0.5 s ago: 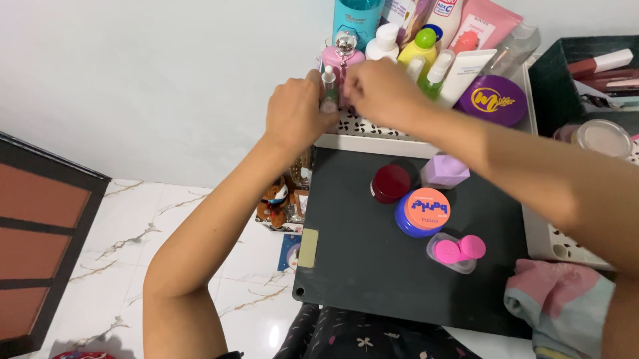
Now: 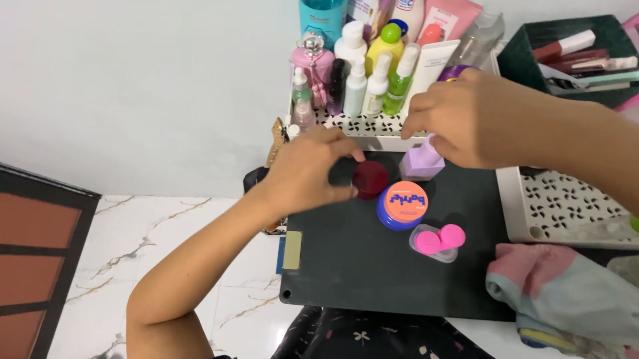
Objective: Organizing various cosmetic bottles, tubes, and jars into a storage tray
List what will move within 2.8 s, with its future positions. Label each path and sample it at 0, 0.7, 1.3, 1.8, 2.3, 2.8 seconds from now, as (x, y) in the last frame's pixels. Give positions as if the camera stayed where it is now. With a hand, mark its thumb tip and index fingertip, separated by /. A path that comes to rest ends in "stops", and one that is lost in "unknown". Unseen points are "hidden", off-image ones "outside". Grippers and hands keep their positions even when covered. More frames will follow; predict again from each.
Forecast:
lilac square bottle: (422, 161) (437, 167) (479, 98) (427, 108) (424, 103) (425, 98)
left hand: (351, 192)/(356, 160) (366, 205)/(388, 163) (411, 136)/(408, 100) (414, 114)/(414, 94) stops
right hand: (442, 147)/(408, 136) (450, 179)/(435, 147) (495, 122)/(490, 81) (440, 118)/(432, 88) (431, 116)/(430, 73) (434, 107)/(436, 59)

